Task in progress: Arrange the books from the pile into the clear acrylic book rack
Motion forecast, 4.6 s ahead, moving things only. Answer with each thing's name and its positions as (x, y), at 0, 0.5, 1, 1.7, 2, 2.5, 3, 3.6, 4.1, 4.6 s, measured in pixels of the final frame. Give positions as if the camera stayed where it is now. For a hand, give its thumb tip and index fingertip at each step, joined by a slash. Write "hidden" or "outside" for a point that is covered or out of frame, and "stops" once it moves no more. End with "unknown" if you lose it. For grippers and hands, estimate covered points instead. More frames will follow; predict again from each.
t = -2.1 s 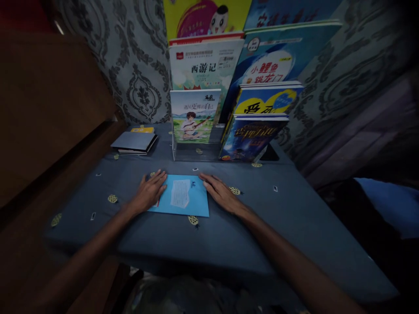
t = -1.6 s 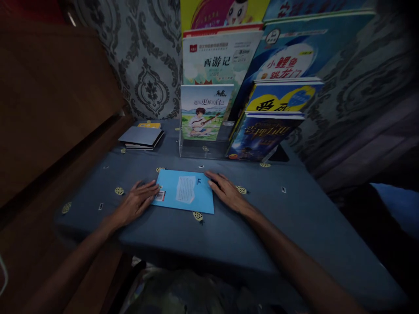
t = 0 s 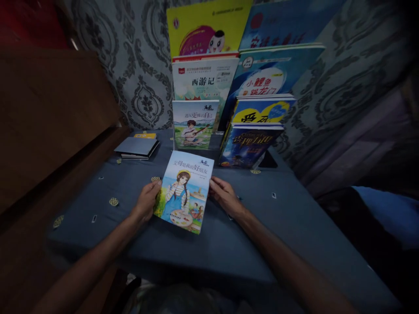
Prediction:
light blue book with a girl in a straw hat on the cover: (185, 190) (187, 202) stops
left hand: (166, 181)/(166, 190) (167, 191)/(169, 188) (168, 186)/(173, 182) (178, 184)/(183, 182) (184, 183)/(188, 182) (194, 181)/(199, 181) (201, 185)/(207, 183) (202, 198)/(210, 196) (202, 226)/(214, 224) (194, 231)/(207, 228)

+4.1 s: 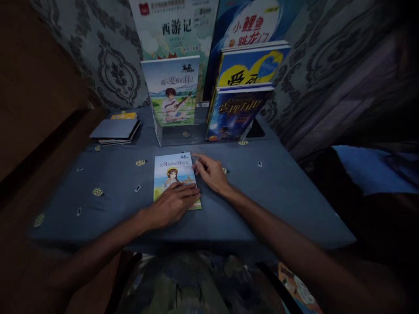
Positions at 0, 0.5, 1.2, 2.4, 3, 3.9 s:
left hand: (191, 202)/(203, 199) (183, 208)/(196, 204) (153, 175)/(160, 171) (195, 216)/(207, 210) (174, 198)/(174, 189) (170, 190)/(166, 169)
right hand: (196, 162)/(189, 156) (193, 165)/(186, 159) (192, 166)/(186, 160) (192, 167)/(186, 163) (147, 181)/(142, 171) (173, 177)/(181, 160)

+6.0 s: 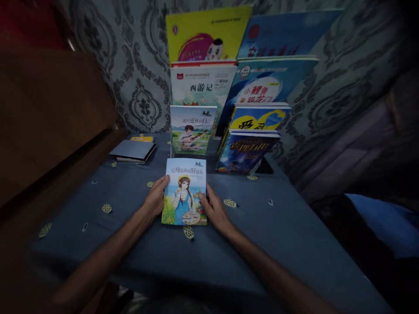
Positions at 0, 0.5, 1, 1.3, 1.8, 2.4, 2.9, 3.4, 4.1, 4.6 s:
light blue book with a girl in a straw hat on the cover: (185, 190) (189, 176) (189, 178) (190, 182) (189, 182) (194, 177) (195, 142) (198, 129) (197, 129) (193, 133)
left hand: (172, 175)/(173, 176) (168, 165)/(175, 171) (167, 170)/(175, 176) (166, 172)/(174, 179) (170, 175)/(174, 171) (181, 178)/(176, 168) (180, 141)/(176, 129) (179, 130)/(178, 130) (178, 133)/(176, 123) (176, 134)/(175, 124)
right hand: (199, 194)/(200, 179) (201, 187)/(201, 180) (201, 191)/(200, 182) (202, 195)/(201, 181) (203, 190)/(201, 181) (210, 185)/(208, 173) (214, 146)/(213, 129) (215, 132)/(212, 126) (212, 135)/(214, 120) (207, 140)/(210, 127)

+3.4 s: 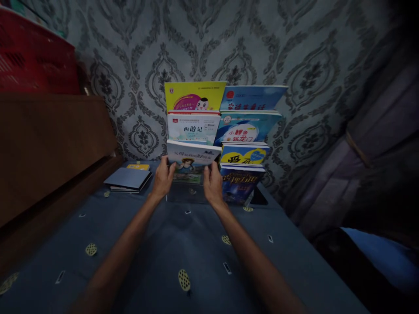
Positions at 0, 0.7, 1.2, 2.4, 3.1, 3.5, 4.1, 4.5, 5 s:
left hand: (174, 163)/(173, 163) (173, 165)/(171, 156) (171, 165)/(171, 156) (171, 164)/(172, 159) (172, 163)/(170, 155) (173, 159)/(171, 153) (178, 132)/(178, 129) (176, 132)/(178, 128) (169, 135)/(170, 131)
right hand: (206, 167)/(203, 160) (204, 168)/(206, 155) (200, 172)/(203, 160) (197, 175)/(200, 164) (197, 172)/(203, 160) (198, 170)/(203, 159) stops

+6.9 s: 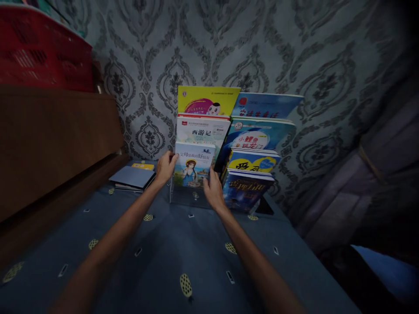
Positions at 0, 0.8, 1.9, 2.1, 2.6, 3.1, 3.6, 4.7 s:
plain grey-blue notebook: (132, 176) (132, 176) (129, 186) (131, 187) (137, 211) (178, 261) (178, 256) (178, 252)
left hand: (176, 155)/(175, 159) (175, 165)/(175, 164) (139, 202)/(140, 190) (138, 203)/(141, 191) (150, 221)/(151, 220) (199, 291)/(201, 269) (159, 229)/(164, 223) (158, 232)/(164, 221)
right hand: (204, 178)/(207, 164) (205, 184)/(209, 169) (192, 230)/(189, 215) (192, 231)/(187, 216) (191, 231)/(186, 217) (191, 228)/(183, 219) (188, 235)/(180, 229) (195, 251)/(194, 230)

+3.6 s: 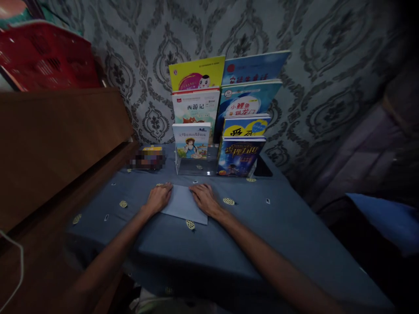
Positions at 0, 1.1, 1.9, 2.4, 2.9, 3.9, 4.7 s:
plain grey-blue notebook: (184, 203) (185, 202) (180, 200) (180, 201) (181, 200) (187, 195) (190, 205)
left hand: (171, 191)/(175, 188) (170, 194)/(174, 187) (163, 220)/(166, 210) (162, 218)/(169, 211) (172, 212)/(184, 207) (176, 191)/(175, 196) (178, 196)/(181, 189)
right hand: (194, 194)/(187, 191) (200, 204)/(199, 192) (184, 219)/(178, 207) (200, 226)/(195, 208) (204, 227)/(198, 211) (200, 188)/(199, 183) (182, 194)/(177, 185)

